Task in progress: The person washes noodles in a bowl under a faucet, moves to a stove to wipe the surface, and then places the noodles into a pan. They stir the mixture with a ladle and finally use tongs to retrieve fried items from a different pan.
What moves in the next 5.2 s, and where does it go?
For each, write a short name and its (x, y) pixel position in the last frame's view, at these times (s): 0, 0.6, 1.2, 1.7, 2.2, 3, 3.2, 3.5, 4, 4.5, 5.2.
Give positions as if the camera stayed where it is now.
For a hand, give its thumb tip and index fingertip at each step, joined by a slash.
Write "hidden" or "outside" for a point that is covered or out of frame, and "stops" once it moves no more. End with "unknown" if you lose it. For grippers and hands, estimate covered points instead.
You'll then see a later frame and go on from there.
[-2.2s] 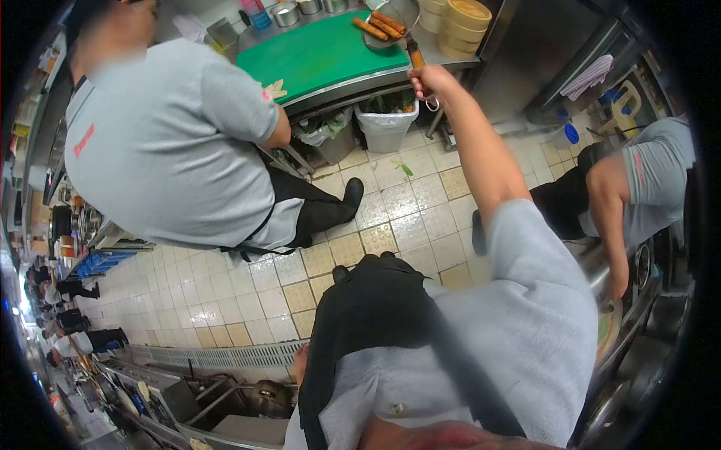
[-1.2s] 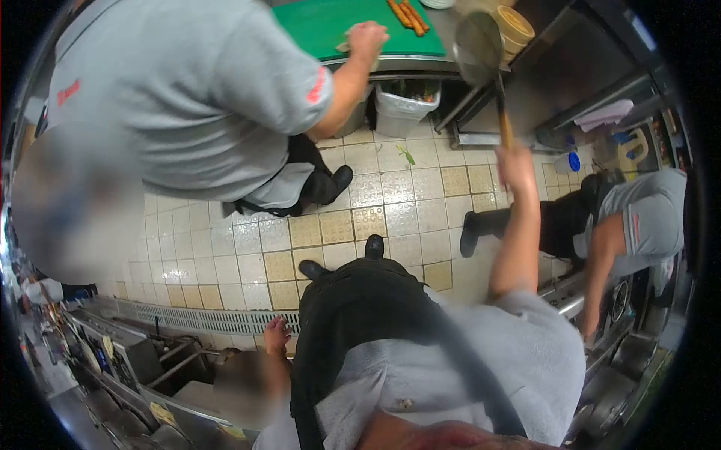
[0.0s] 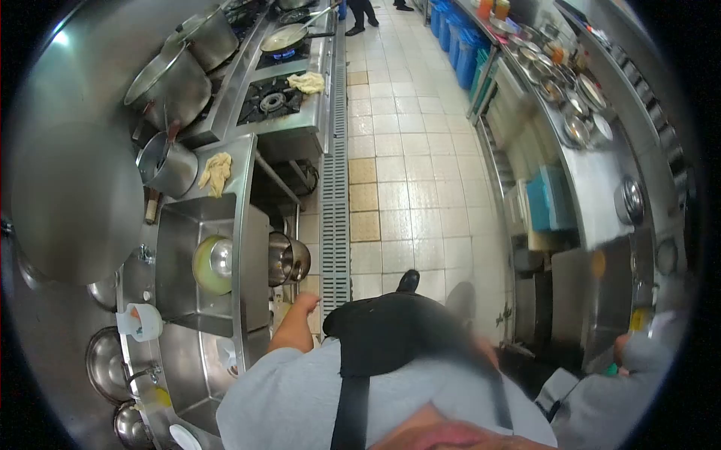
wire skimmer with wooden handle: hidden (450, 148) (407, 18) outside outside outside stops
metal ladle with wooden handle: (304, 25) (304, 25) (304, 25) (304, 25) (304, 25) (304, 25) (307, 25) (310, 24) (309, 22) (317, 10) (312, 20)
left hand: (321, 301)/(316, 303) (338, 167)/(336, 169) (350, 89)/(346, 91) (348, 83)/(350, 88) (366, 73)/(366, 78) (375, 52)/(374, 61) (393, 67)/(394, 77) (428, 88)/(428, 96) (388, 83)/(388, 93) (317, 66)/(304, 72) (326, 61)/(309, 64)
right hand: (461, 349)/(464, 348) (468, 179)/(472, 181) (439, 37)/(438, 36) outside outside outside (325, 2)/(324, 10) (329, 6)/(321, 12) (329, 8)/(323, 13) outside (326, 3)/(321, 8)

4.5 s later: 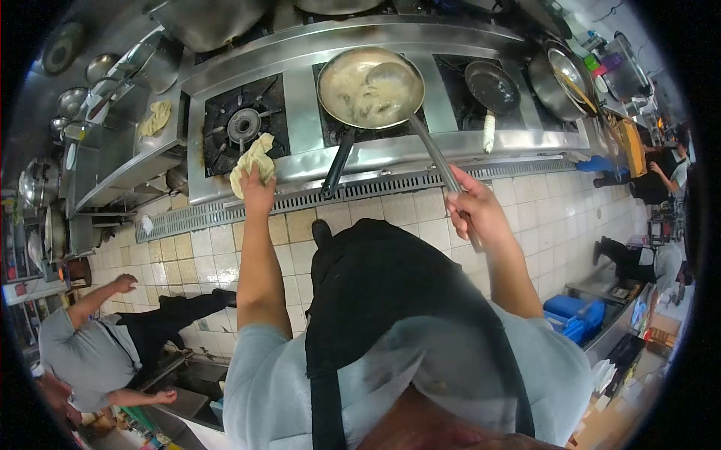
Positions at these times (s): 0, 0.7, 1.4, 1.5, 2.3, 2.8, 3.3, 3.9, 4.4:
metal ladle with wooden handle: (425, 137) (380, 136) (418, 127) (403, 124) (426, 119) (395, 139) (427, 137) (379, 167) (405, 194)
crumpled pale yellow cloth: (254, 164) (276, 161) (294, 149) stops
left hand: (273, 178)/(254, 163) (300, 188)/(288, 161) (309, 182)/(306, 157) (309, 181)/(307, 158) (332, 161)/(334, 158) (362, 172)/(357, 177) (352, 166)/(355, 172) (287, 181)/(294, 178) (293, 192)/(290, 168)
right hand: (452, 197)/(448, 169) (401, 166)/(394, 153) (414, 182)/(427, 154) (401, 178)/(414, 150) (430, 193)/(442, 161) (410, 168)/(406, 152) (427, 197)/(438, 162) (355, 220)/(376, 184) (354, 272)/(390, 242)

